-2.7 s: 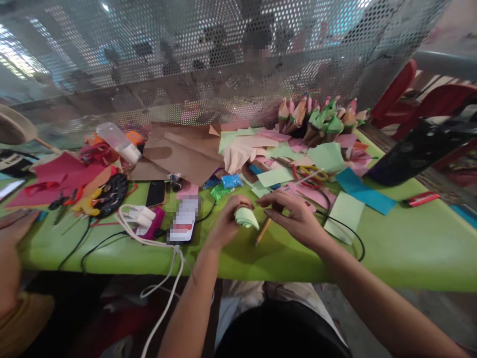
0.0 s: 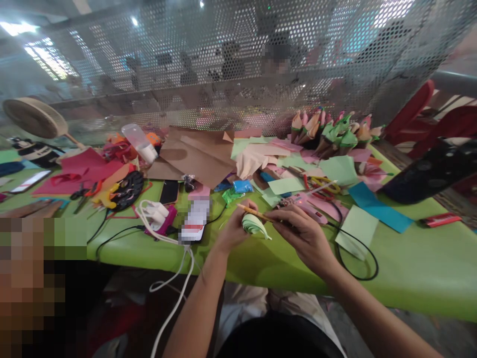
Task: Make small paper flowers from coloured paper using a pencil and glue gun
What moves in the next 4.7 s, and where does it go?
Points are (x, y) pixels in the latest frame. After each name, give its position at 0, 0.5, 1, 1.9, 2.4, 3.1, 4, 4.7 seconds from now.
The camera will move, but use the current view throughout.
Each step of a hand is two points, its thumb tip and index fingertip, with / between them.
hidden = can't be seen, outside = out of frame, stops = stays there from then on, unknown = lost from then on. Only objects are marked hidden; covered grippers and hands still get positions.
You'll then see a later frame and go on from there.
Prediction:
left hand: (262, 223)/(256, 220) (264, 226)/(257, 222) (266, 227)/(258, 224) (260, 221)/(252, 222) (260, 219)/(251, 219) (266, 223)/(254, 222) (267, 227)/(257, 227) (269, 231)/(260, 229)
right hand: (273, 222)/(263, 219) (278, 220)/(267, 219) (281, 217)/(268, 217) (276, 223)/(266, 221) (274, 227)/(266, 221) (279, 225)/(271, 224) (282, 222)/(272, 222) (284, 220)/(273, 222)

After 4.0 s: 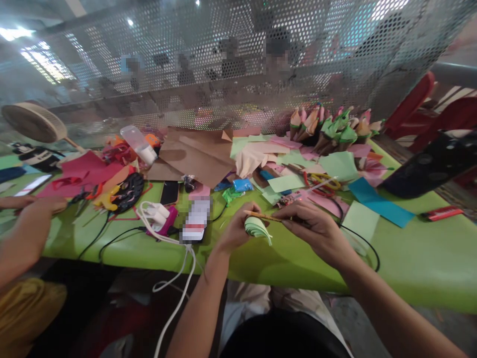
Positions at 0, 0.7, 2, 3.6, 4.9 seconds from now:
green paper flower with brown cone: (256, 228) (260, 230) (255, 195) stops
orange patterned pencil: (268, 218) (269, 217) (276, 236) stops
left hand: (267, 225)/(258, 226) (270, 229)/(261, 227) (262, 210)/(260, 199) (264, 210)/(262, 200) (262, 209)/(256, 203)
right hand: (282, 219)/(273, 220) (284, 218)/(273, 220) (277, 208)/(273, 207) (263, 196)/(263, 198) (266, 201)/(265, 204)

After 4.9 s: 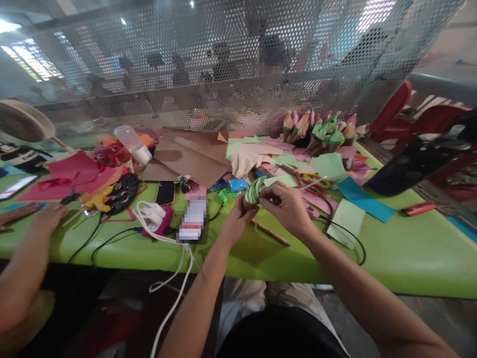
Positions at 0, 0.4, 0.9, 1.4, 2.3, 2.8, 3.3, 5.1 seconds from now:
green paper flower with brown cone: (254, 193) (254, 193) (254, 193) (255, 193) (254, 194) (255, 195) (256, 195) (236, 186)
right hand: (261, 199)/(260, 202) (260, 199)/(258, 202) (261, 201)/(258, 205) (261, 202)/(261, 205) (263, 197)/(261, 199) (265, 198)/(262, 199) (267, 199)/(266, 200) (244, 225)/(245, 229)

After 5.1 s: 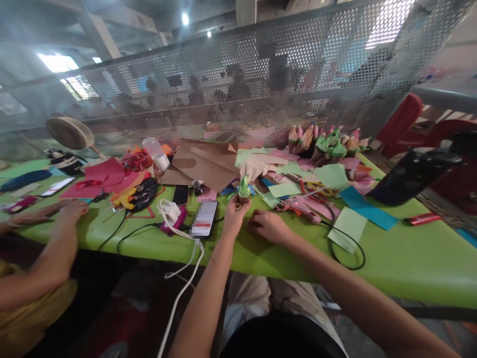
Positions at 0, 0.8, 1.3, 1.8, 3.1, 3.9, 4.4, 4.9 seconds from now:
green paper flower with brown cone: (244, 190) (243, 193) (255, 203) stops
left hand: (249, 201)/(245, 199) (253, 203)/(244, 192) (258, 212)/(250, 202) (269, 237)/(271, 235) (277, 243)/(275, 245) (261, 238)/(261, 246) (268, 232)/(268, 224) (245, 192)/(239, 192)
right hand: (250, 227)/(251, 230) (276, 233)/(276, 234) (283, 239)/(279, 241) (289, 239)/(284, 236) (293, 241)/(288, 244) (303, 255)/(297, 258) unknown

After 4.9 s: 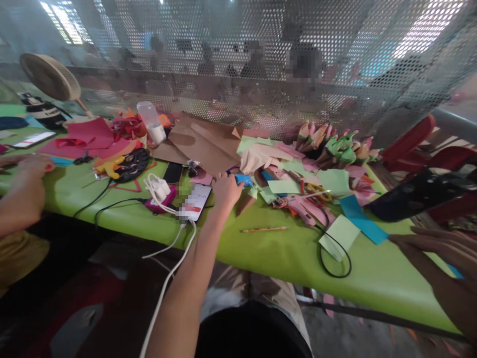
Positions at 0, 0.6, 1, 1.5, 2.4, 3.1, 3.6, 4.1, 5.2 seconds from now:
small blue packet: (243, 180) (246, 172) (257, 166) (237, 167) (239, 182) stops
small purple packet: hidden hidden hidden hidden (219, 177) (224, 163) (228, 153) (261, 167) hidden
large brown paper sheets: (200, 144) (200, 144) (200, 144) (200, 144) (202, 135) (199, 138) stops
left hand: (241, 182)/(235, 181) (242, 178)/(238, 172) (254, 172)/(250, 170) (236, 168)/(233, 167) (218, 160)/(220, 159) (234, 167)/(227, 170) (232, 154)/(225, 150) (263, 167)/(253, 163) unknown
right hand: (398, 241)/(389, 239) (276, 174)/(274, 171) (262, 175)/(264, 166) (280, 162)/(279, 157) (281, 165)/(281, 159) (280, 165)/(277, 161) (278, 166)/(274, 161) (273, 168)/(274, 172) (238, 201)/(231, 202)

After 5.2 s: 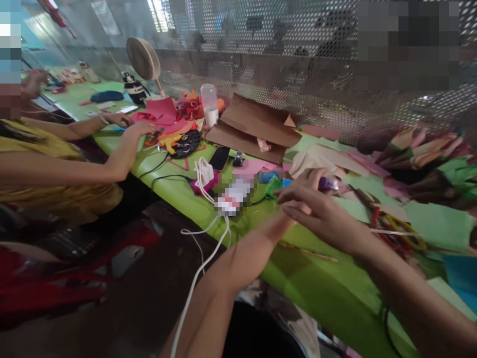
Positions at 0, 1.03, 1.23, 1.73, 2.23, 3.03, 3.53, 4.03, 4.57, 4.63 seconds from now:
small purple packet: hidden (316, 178) (319, 174) (329, 183) (330, 184) (333, 186) (332, 183) (330, 176) stops
right hand: (288, 208)/(279, 206) (312, 177)/(307, 170) (353, 170)/(353, 167) (347, 182)/(342, 186) (349, 186)/(345, 190) (349, 187)/(346, 187) (346, 184)/(344, 188) (331, 184)/(329, 184) (330, 191)/(329, 193) (329, 190)/(328, 193)

